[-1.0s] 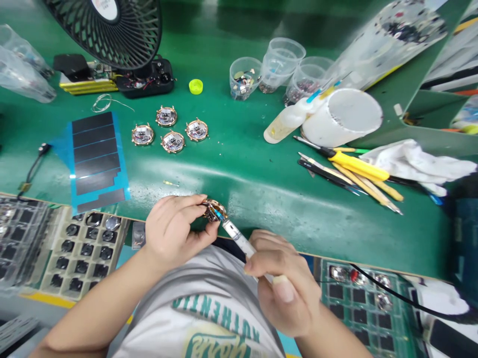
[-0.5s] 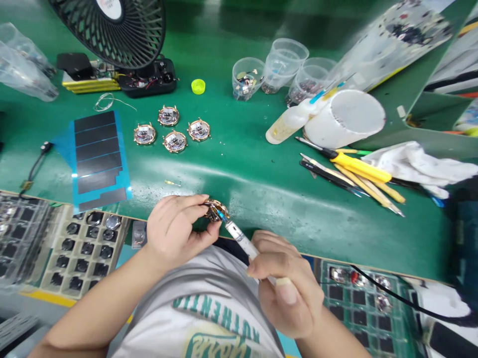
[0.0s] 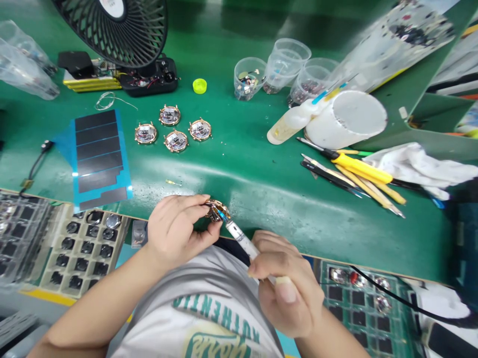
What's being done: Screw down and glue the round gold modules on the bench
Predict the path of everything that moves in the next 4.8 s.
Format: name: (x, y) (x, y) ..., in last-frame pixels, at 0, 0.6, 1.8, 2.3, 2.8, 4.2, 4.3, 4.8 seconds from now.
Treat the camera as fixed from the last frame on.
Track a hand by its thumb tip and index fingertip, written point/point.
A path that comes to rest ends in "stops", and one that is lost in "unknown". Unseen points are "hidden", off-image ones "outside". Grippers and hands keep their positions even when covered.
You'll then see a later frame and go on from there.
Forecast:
syringe with blue tip: (249, 247) (249, 247) (248, 247) (250, 247) (279, 251) (268, 247) stops
right hand: (280, 280)/(253, 275) (280, 280)/(252, 275) (280, 280)/(251, 276) (285, 281)/(257, 278) (349, 274)/(291, 275) (318, 266)/(278, 275) (314, 263)/(276, 274) (313, 264)/(275, 273)

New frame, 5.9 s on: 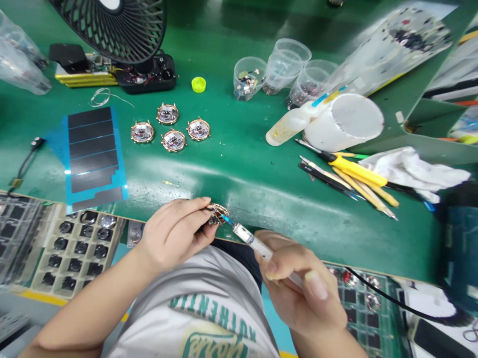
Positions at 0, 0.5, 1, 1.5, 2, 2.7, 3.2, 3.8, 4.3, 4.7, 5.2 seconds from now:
syringe with blue tip: (264, 250) (269, 257) (276, 261) (274, 258) (275, 258) (275, 259) (277, 262) (278, 261) (275, 259) (268, 257) (261, 259)
left hand: (213, 220)/(210, 213) (212, 219)/(206, 211) (206, 224)/(200, 214) (204, 224)/(199, 213) (205, 224)/(201, 215) (205, 224)/(201, 214) (206, 226)/(201, 214) (204, 224)/(201, 215) (206, 225)/(203, 216) (214, 224)/(206, 214) (215, 225)/(207, 213)
right hand: (310, 271)/(272, 276) (323, 287)/(278, 287) (326, 297)/(278, 289) (328, 294)/(278, 287) (325, 294)/(279, 286) (327, 300)/(277, 288) (328, 304)/(278, 291) (325, 325)/(265, 285) (322, 300)/(278, 287) (309, 292)/(270, 284) (297, 302)/(261, 288)

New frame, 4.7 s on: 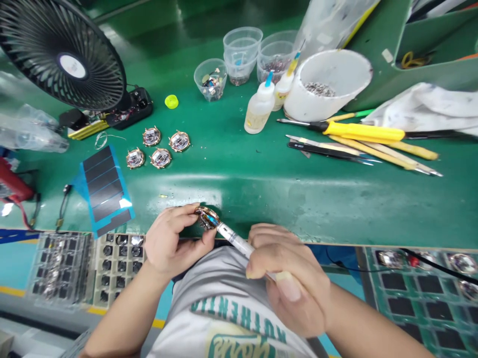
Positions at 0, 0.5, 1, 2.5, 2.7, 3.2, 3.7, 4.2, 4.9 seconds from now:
round gold module: (208, 218) (209, 217) (209, 217) (208, 217) (208, 217) (208, 217) (210, 219) (213, 215) (216, 209)
syringe with blue tip: (244, 248) (240, 250) (238, 253) (244, 256) (244, 256) (244, 255) (240, 251) (263, 255) (273, 234)
left hand: (209, 226)/(194, 217) (210, 226)/(195, 217) (210, 228)/(195, 217) (210, 227)/(194, 219) (210, 226)/(194, 219) (210, 226)/(194, 219) (211, 227)/(195, 220) (210, 223)/(194, 217) (165, 209)/(163, 197)
right hand: (280, 276)/(253, 275) (270, 289)/(246, 281) (261, 295)/(240, 281) (279, 296)/(253, 286) (277, 297)/(251, 285) (278, 300)/(252, 288) (271, 288)/(244, 278) (344, 331)/(276, 287) (274, 293)/(268, 252)

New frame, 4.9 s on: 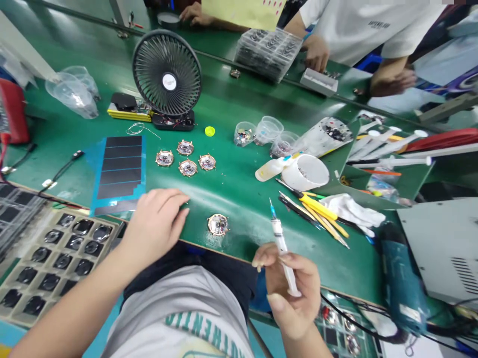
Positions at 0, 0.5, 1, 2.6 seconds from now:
syringe with blue tip: (283, 252) (255, 246) (250, 246) (357, 293)
small thin metal pin: (193, 204) (203, 207) (208, 211) hidden
left hand: (186, 211)/(188, 201) (193, 207)/(195, 206) (197, 211)/(200, 210) (211, 244)/(213, 209)
right hand: (275, 290)/(281, 261) (271, 253)/(258, 239) (263, 256)/(250, 242) (414, 325)/(335, 280)

